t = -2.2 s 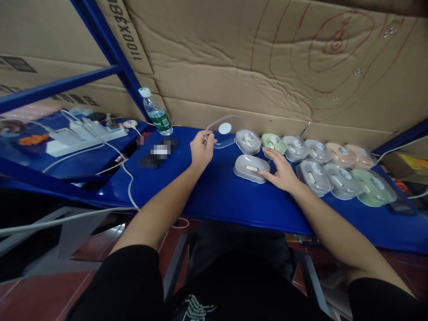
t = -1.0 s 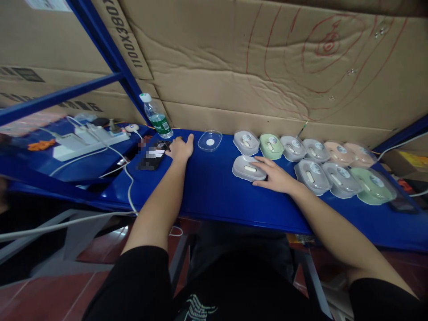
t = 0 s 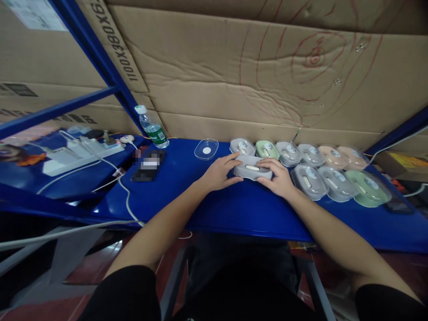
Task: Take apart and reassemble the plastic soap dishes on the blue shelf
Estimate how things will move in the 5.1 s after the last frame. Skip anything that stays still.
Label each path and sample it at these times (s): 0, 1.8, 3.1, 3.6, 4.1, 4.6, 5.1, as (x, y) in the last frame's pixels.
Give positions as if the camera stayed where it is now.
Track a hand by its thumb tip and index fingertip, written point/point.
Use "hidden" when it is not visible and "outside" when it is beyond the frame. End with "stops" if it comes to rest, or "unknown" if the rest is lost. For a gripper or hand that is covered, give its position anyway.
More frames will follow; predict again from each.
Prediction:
gray slotted soap dish shell: (252, 168) (181, 139) (202, 151) (201, 147) stops
cream soap dish base: hidden (242, 181) (235, 176) (220, 158) (221, 155) (223, 152) (224, 150)
clear plastic soap dish lid: (243, 146) (243, 146) (243, 146) (243, 146) (242, 148) (244, 162) (247, 167)
gray slotted soap dish shell: (243, 150) (243, 150) (243, 150) (243, 150) (241, 153) (242, 166) (245, 170)
left hand: (243, 180)/(243, 164) (165, 129)/(175, 138) (194, 150)/(191, 151) (208, 147)/(199, 143) (218, 159)/(206, 149) (221, 156)/(210, 147) (225, 161)/(222, 157)
right hand: (255, 180)/(256, 168) (254, 195)/(243, 177) (246, 189)/(238, 182) (231, 180)/(219, 167) (244, 169)/(243, 150) (244, 177)/(246, 161) (248, 181)/(250, 162)

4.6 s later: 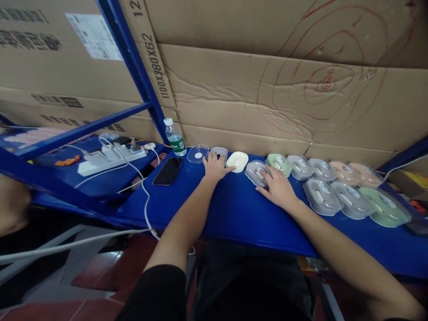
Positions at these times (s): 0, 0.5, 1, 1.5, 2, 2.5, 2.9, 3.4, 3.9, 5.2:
clear plastic soap dish lid: (258, 172) (261, 177) (263, 177) (272, 164) (266, 165) (201, 150) stops
gray slotted soap dish shell: (257, 176) (261, 180) (263, 180) (271, 182) (271, 182) (268, 181) (266, 179) (264, 180) (263, 181) (273, 162)
left hand: (234, 165)/(224, 156) (238, 170)/(235, 166) (219, 155)/(209, 155) (241, 159)/(232, 144) (257, 188)/(249, 172) (207, 154)/(200, 155) (207, 158)/(199, 153) (206, 161)/(190, 147) (207, 159)/(190, 147) (230, 146)/(220, 137)
right hand: (257, 186)/(259, 172) (261, 190)/(263, 172) (262, 191)/(267, 165) (271, 178)/(275, 163) (284, 165)/(283, 159) (267, 181)/(266, 172) (262, 193)/(262, 177) (264, 194)/(263, 172) (262, 194)/(262, 173) (276, 176)/(276, 160)

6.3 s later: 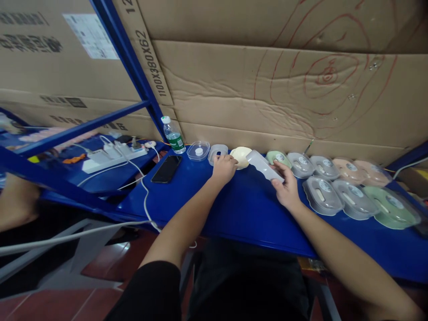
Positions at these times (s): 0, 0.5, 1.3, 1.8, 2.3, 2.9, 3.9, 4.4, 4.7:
gray slotted soap dish shell: (265, 167) (261, 168) (259, 169) (260, 170) (266, 171) (220, 148) (218, 151) stops
clear plastic soap dish lid: (279, 158) (279, 158) (279, 158) (279, 158) (279, 158) (277, 162) (275, 163) stops
green slotted soap dish shell: (278, 160) (278, 160) (278, 160) (278, 160) (278, 160) (276, 165) (274, 167) stops
left hand: (235, 166)/(237, 164) (236, 167)/(235, 165) (236, 167)/(236, 166) (234, 167)/(236, 166) (248, 170)/(250, 152) (225, 151)/(212, 142) (220, 161)/(216, 156) (222, 161)/(218, 159) (223, 157)/(219, 155)
right hand: (271, 180)/(273, 163) (271, 180)/(272, 163) (270, 180)/(272, 163) (270, 180)/(271, 163) (289, 168)/(276, 172) (275, 169)/(277, 160) (271, 173)/(277, 162) stops

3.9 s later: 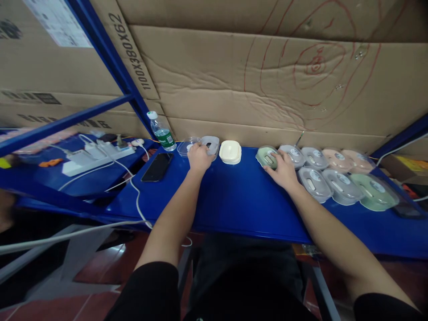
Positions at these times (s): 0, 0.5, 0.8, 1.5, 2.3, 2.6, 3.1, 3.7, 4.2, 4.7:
clear plastic soap dish lid: (267, 156) (267, 157) (265, 158) (256, 166) (207, 128) (186, 143) stops
green slotted soap dish shell: (267, 160) (266, 160) (265, 161) (256, 171) (256, 182) (256, 182) (255, 182) (253, 177) (255, 171) (255, 168)
left hand: (213, 156)/(209, 152) (215, 157)/(211, 155) (216, 152)/(211, 150) (253, 180)/(252, 154) (189, 139)/(188, 131) (173, 145)/(172, 143) (182, 144)/(177, 146) (223, 148)/(219, 141) (250, 185)/(252, 161) (252, 182)/(252, 162)
right hand: (264, 166)/(270, 155) (266, 167)/(270, 154) (264, 168)/(269, 155) (258, 176)/(259, 160) (258, 171)/(262, 152) (256, 173)/(257, 159) (251, 181)/(250, 168) (255, 195)/(250, 166) (254, 184)/(259, 153) (259, 181)/(267, 145)

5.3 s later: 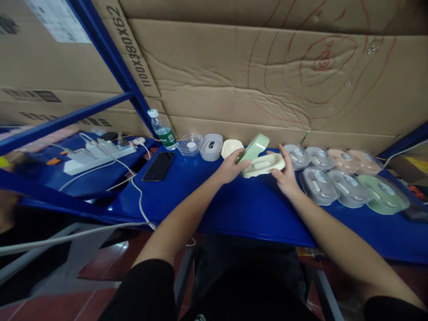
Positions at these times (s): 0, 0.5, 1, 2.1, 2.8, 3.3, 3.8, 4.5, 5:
green slotted soap dish shell: (253, 150) (226, 133) (196, 127) (195, 123) (199, 131) (208, 140) stops
cream soap dish base: (264, 164) (261, 158) (247, 148) (231, 148) stops
left hand: (252, 161)/(250, 153) (224, 135)/(231, 142) (181, 130)/(205, 131) (184, 128)/(201, 131) (198, 130)/(192, 134) (211, 140)/(200, 140) (220, 151)/(200, 140) (219, 146)/(201, 140) (222, 153)/(203, 140)
right hand: (273, 171)/(277, 144) (276, 149)/(273, 157) (260, 145)/(260, 137) (233, 160)/(230, 153) (233, 161)/(230, 156) (234, 160)/(234, 151) (233, 160)/(238, 149) stops

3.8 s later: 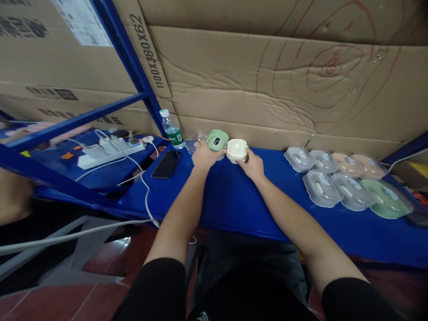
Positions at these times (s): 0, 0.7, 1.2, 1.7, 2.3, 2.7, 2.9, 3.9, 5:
clear plastic soap dish lid: (300, 158) (300, 158) (300, 158) (300, 158) (300, 158) (300, 158) (300, 158) (300, 158) (279, 158)
gray soap dish with cream base: (299, 161) (299, 161) (299, 161) (299, 161) (299, 161) (299, 161) (299, 161) (299, 161) (277, 162)

